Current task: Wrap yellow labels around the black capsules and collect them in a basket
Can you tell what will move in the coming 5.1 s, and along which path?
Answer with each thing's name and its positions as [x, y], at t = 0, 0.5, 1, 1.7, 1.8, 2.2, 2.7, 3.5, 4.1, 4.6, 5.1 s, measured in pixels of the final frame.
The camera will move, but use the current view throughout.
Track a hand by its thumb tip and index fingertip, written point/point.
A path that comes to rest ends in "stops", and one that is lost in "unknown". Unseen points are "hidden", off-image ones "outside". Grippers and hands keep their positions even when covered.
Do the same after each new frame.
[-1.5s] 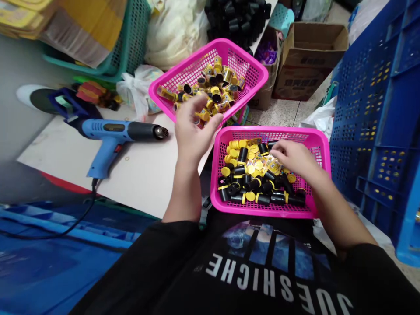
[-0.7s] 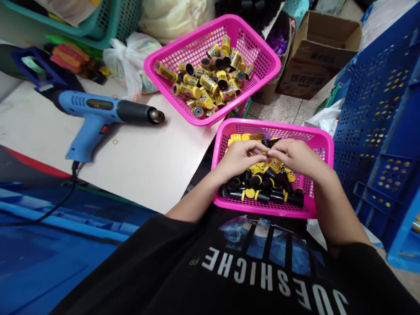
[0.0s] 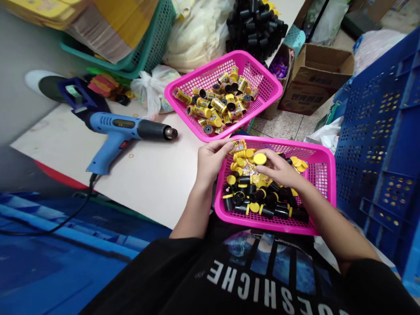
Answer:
black capsule with yellow cap: [261, 159] [293, 182] [314, 174] [288, 182] [287, 182] [283, 186] hidden hidden hidden hidden hidden
yellow printed label sleeve: [239, 145] [254, 154] [278, 173] [277, 180] [277, 180] [279, 185] hidden hidden hidden hidden hidden
yellow printed label sleeve: hidden hidden hidden hidden hidden hidden hidden [271, 155] [243, 149] [260, 161] [263, 164]
left hand: [235, 143]/[234, 140] [251, 151]/[248, 147] [276, 171]/[273, 167] [291, 187]/[287, 175] [292, 188]/[288, 175] [294, 196]/[290, 179] unknown
right hand: [254, 169]/[251, 158] [295, 177]/[292, 157] [318, 174]/[314, 162] [303, 177]/[284, 166] [303, 175]/[282, 166] [301, 179]/[278, 172] [281, 167]/[279, 165] [268, 166]/[267, 151] [249, 182]/[251, 176] [276, 171]/[278, 158] [276, 175]/[278, 163]

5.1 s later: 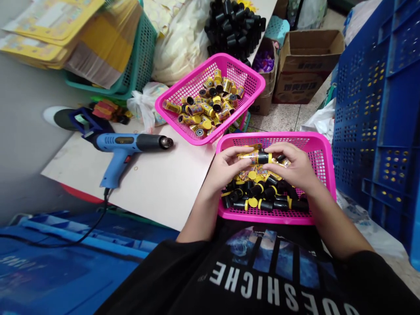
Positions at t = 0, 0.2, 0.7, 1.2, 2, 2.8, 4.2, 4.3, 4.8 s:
yellow printed label sleeve: [248, 157] [250, 162] [257, 166] hidden hidden hidden hidden hidden hidden
black capsule with yellow cap: hidden hidden hidden hidden hidden [259, 187] [264, 168] [266, 169] [261, 171]
yellow printed label sleeve: hidden hidden hidden hidden [251, 151] [245, 153] [259, 167] [261, 168] [256, 170]
left hand: [255, 161]/[253, 151] [262, 169]/[260, 155] [270, 174]/[266, 160] unknown
right hand: [261, 166]/[263, 154] [264, 167]/[258, 154] [277, 155]/[256, 157] [262, 162]/[262, 159] [250, 158]/[262, 162] [262, 191]/[260, 184] [274, 168]/[258, 154] [276, 167]/[261, 155] [268, 180]/[269, 166]

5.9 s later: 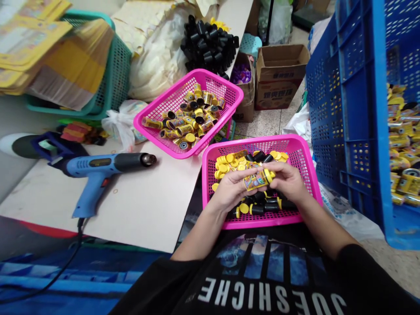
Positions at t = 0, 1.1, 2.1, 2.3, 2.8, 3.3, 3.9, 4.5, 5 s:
black capsule with yellow cap: [259, 179] [256, 180] [266, 184] [263, 180] [262, 182] [259, 180] hidden hidden hidden
yellow printed label sleeve: [255, 181] [251, 181] [263, 184] [259, 179] [257, 182] [254, 180] hidden hidden hidden
left hand: [253, 182]/[257, 170] [248, 181]/[252, 171] [257, 184]/[263, 177] [255, 178]/[262, 173] [268, 192]/[266, 176] [255, 177]/[258, 171] [210, 150]/[213, 146] [231, 163]/[225, 153] [224, 161]/[223, 156]
right hand: [270, 185]/[265, 168] [276, 171]/[262, 167] [277, 186]/[260, 172] [281, 179]/[260, 166] [272, 178]/[256, 168] [284, 165]/[266, 162] [252, 165]/[254, 163] [237, 171]/[242, 171] [245, 188]/[237, 173]

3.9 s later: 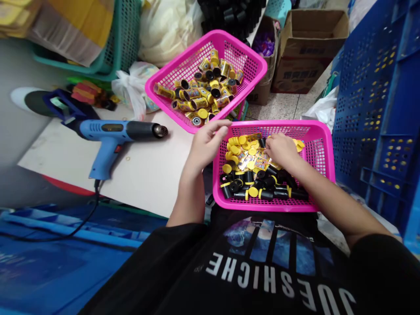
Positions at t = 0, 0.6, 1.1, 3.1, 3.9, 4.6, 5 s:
yellow printed label sleeve: hidden hidden hidden hidden [263, 154] [244, 141] [248, 145]
left hand: [227, 127]/[229, 124] [248, 144]/[242, 133] [240, 141]/[239, 136] unknown
right hand: [265, 150]/[267, 148] [252, 154]/[256, 155] [257, 172]/[250, 156] [262, 161]/[264, 160] [268, 150]/[266, 144] [260, 149]/[256, 136] [275, 149]/[275, 137]

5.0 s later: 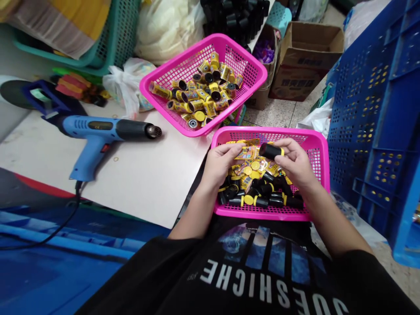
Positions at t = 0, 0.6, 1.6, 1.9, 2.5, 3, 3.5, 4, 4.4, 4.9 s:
black capsule with yellow cap: [271, 151] [267, 157] [265, 165] [268, 168] hidden hidden hidden hidden hidden hidden
yellow printed label sleeve: [247, 151] [250, 153] [260, 165] [264, 168] hidden hidden hidden hidden hidden hidden
black capsule with yellow cap: hidden hidden hidden hidden hidden [275, 173] [298, 157] [305, 167] [284, 172] [282, 163]
left hand: [242, 146]/[244, 145] [247, 144]/[248, 145] [273, 174]/[269, 157] [275, 173]/[273, 161] [240, 141]/[242, 132] [240, 157]/[242, 157] [261, 159]/[259, 155] [258, 154]/[263, 138] [272, 173]/[268, 148] [265, 164]/[264, 158]
right hand: [274, 158]/[274, 146] [268, 163]/[269, 151] [276, 161]/[261, 158] [283, 160]/[270, 158] [284, 161]/[285, 150] [270, 177]/[265, 167] [298, 160]/[300, 147] [304, 160]/[301, 161] [269, 167]/[269, 174] [290, 163]/[286, 153]

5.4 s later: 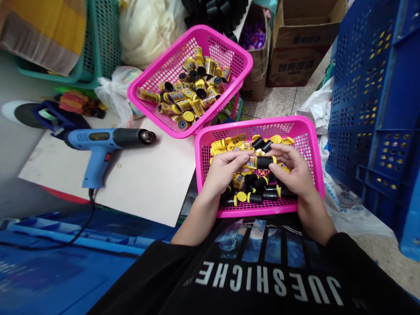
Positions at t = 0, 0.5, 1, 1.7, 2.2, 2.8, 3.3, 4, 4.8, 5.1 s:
black capsule with yellow cap: [266, 162] [259, 166] [259, 168] [267, 168] [262, 166] [263, 170] hidden hidden hidden hidden
yellow printed label sleeve: [251, 161] [253, 165] [254, 168] [263, 169] [256, 166] [259, 171] hidden hidden hidden hidden
black capsule with yellow cap: hidden hidden hidden hidden hidden hidden hidden [281, 154] [279, 164] [279, 166]
left hand: [251, 155]/[253, 152] [262, 170]/[261, 158] [267, 176]/[265, 161] [255, 169]/[263, 158] [263, 171]/[263, 158] [275, 176]/[270, 163] [263, 153]/[264, 145] [239, 152]/[241, 149] [261, 160]/[255, 151] [259, 163]/[258, 153]
right hand: [269, 167]/[269, 147] [269, 163]/[260, 151] [268, 163]/[259, 159] [266, 177]/[269, 159] [265, 181]/[268, 157] [274, 162]/[257, 157] [273, 166]/[269, 162] [281, 154]/[280, 146] [262, 160]/[265, 167] [267, 162]/[272, 169]

